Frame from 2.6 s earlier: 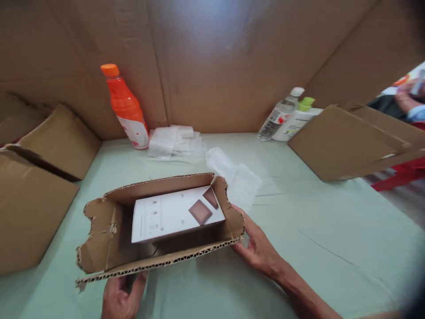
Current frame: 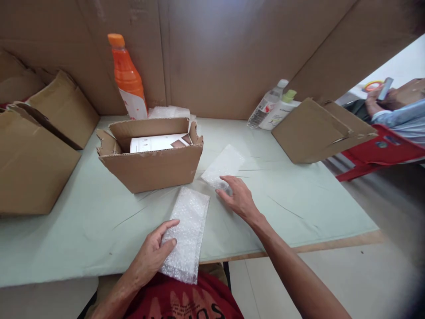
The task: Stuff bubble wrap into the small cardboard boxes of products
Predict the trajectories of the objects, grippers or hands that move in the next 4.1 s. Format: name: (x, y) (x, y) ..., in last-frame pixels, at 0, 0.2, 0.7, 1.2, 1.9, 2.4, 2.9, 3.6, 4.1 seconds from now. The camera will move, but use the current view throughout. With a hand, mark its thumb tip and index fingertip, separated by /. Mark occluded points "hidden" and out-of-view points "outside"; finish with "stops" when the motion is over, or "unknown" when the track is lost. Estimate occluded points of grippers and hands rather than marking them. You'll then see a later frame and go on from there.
bubble wrap sheet: (186, 233) (192, 231) (196, 230) (193, 233) (196, 229) (192, 233) (195, 221) (196, 210) (196, 219)
bubble wrap sheet: (223, 167) (224, 160) (214, 179) (210, 181) (210, 179) (201, 190) (199, 190) (202, 185) (199, 196)
left hand: (176, 239)/(177, 223) (182, 236)/(184, 220) (186, 237)/(187, 217) (163, 247)/(184, 233) (175, 245)/(190, 241) (173, 248)/(186, 242) (183, 229)/(187, 230) (184, 232)/(195, 219) (187, 227)/(195, 213)
right hand: (217, 188)/(216, 178) (221, 177)/(217, 176) (201, 209)/(200, 208) (203, 207)/(198, 199) (203, 211)/(199, 204) (201, 227)/(196, 222) (207, 228)/(198, 216) (203, 230)/(193, 221) (211, 234)/(205, 221)

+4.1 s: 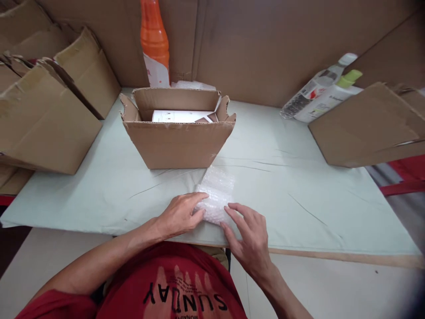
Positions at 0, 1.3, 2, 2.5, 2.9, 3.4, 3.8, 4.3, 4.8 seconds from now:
bubble wrap sheet: (212, 204) (192, 213) (187, 197) (190, 209) (192, 211) (192, 209) (191, 212) (191, 209) (188, 216)
bubble wrap sheet: (220, 181) (205, 192) hidden hidden hidden hidden hidden hidden hidden
left hand: (200, 210)/(209, 198) (194, 220)/(194, 203) (185, 205)/(180, 183) (182, 219)/(183, 189) (188, 220)/(191, 206) (187, 219)/(188, 204) (188, 225)/(191, 210) (185, 221)/(189, 205) (182, 231)/(189, 206)
right hand: (225, 221)/(221, 207) (209, 222)/(210, 200) (178, 226)/(186, 202) (201, 210)/(192, 198) (198, 216)/(193, 194) (194, 216)/(191, 196) (196, 217)/(192, 204) (196, 221)/(192, 182) (194, 214)/(191, 207)

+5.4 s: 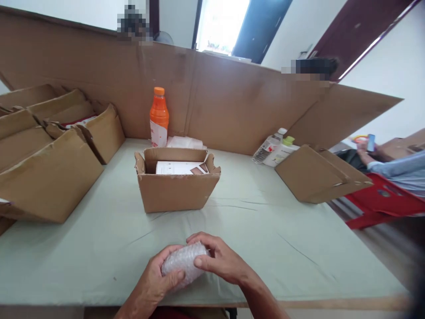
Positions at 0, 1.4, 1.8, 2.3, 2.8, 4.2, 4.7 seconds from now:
cardboard box with white product carton: (177, 182) (177, 182) (177, 182) (179, 182) (168, 189) stops
bubble wrap sheet: (185, 262) (186, 257) (212, 250) (231, 237) (204, 171) (151, 176) (145, 180)
left hand: (185, 270)/(185, 252) (176, 267)/(178, 247) (141, 189)/(145, 165) (148, 187)/(156, 186) (145, 207)/(150, 203) (135, 197)/(144, 193) (138, 198)/(142, 201)
right hand: (195, 264)/(188, 252) (190, 260)/(189, 243) (216, 252)/(213, 236) (235, 238)/(230, 220) (210, 170)/(210, 156) (161, 171)/(168, 169) (149, 176)/(158, 176)

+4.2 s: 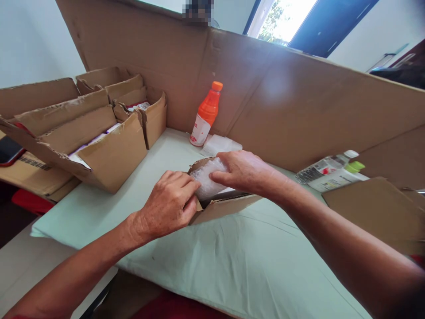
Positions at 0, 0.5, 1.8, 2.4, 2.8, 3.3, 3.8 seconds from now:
bubble wrap sheet: (209, 177) (204, 180) (200, 183) (198, 185) (194, 185) (201, 190) (193, 189)
left hand: (192, 194)/(199, 193) (192, 195)/(193, 198) (192, 194)/(198, 194) (191, 194)/(198, 193) (190, 195)/(197, 194) (175, 211)/(177, 195) (196, 219)/(187, 193)
right hand: (217, 174)/(221, 172) (205, 175)/(209, 177) (201, 188)/(203, 180) (201, 187)/(206, 187) (198, 183)/(196, 178) (248, 174)/(244, 173) (246, 204)/(248, 187)

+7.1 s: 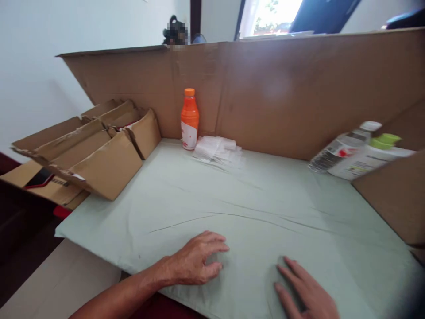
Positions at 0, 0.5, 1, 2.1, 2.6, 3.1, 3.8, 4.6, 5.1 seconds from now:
cardboard box with purple and white packs: (103, 166) (106, 163) (146, 181) (200, 184) (204, 203) (203, 191) (193, 183) (193, 171) (193, 170)
long bubble wrap sheet: hidden hidden hidden (209, 143) (210, 146) (245, 139) (242, 212) (259, 213) (263, 215)
left hand: (216, 266)/(230, 251) (98, 157)/(94, 139) (130, 197)/(146, 179) (173, 198)/(168, 189) (169, 209)/(167, 198) (171, 201)/(169, 194) (170, 199)/(166, 192) (166, 189)/(161, 174) (166, 188)/(159, 174)

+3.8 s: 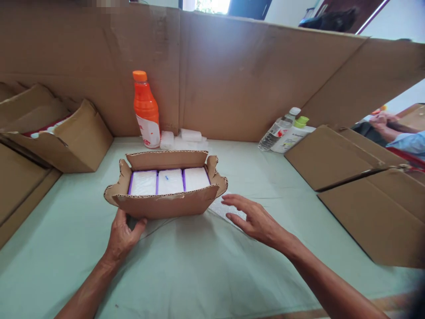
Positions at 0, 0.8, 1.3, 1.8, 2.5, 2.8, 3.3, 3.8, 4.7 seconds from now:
cardboard box with purple and white packs: (167, 188) (165, 174) (164, 174) (166, 174) (190, 170) (196, 174) stops
long bubble wrap sheet: (226, 211) (239, 206) (239, 202) (192, 235) (192, 230) (192, 230) (195, 233) (192, 232) (196, 237)
left hand: (144, 216)/(136, 207) (135, 204)/(123, 188) (135, 204)/(121, 187) (124, 210)/(113, 193) (160, 198)/(156, 181) (166, 204)/(161, 185) (171, 240)/(184, 227) (152, 239)/(156, 226) (158, 251)/(163, 241)
right hand: (230, 213)/(221, 205) (197, 190)/(196, 180) (220, 200)/(213, 200) (188, 258)/(179, 250) (214, 194)/(213, 179) (219, 199)/(219, 185) (200, 239)/(189, 230) (243, 230)/(240, 221) (227, 242)/(218, 226)

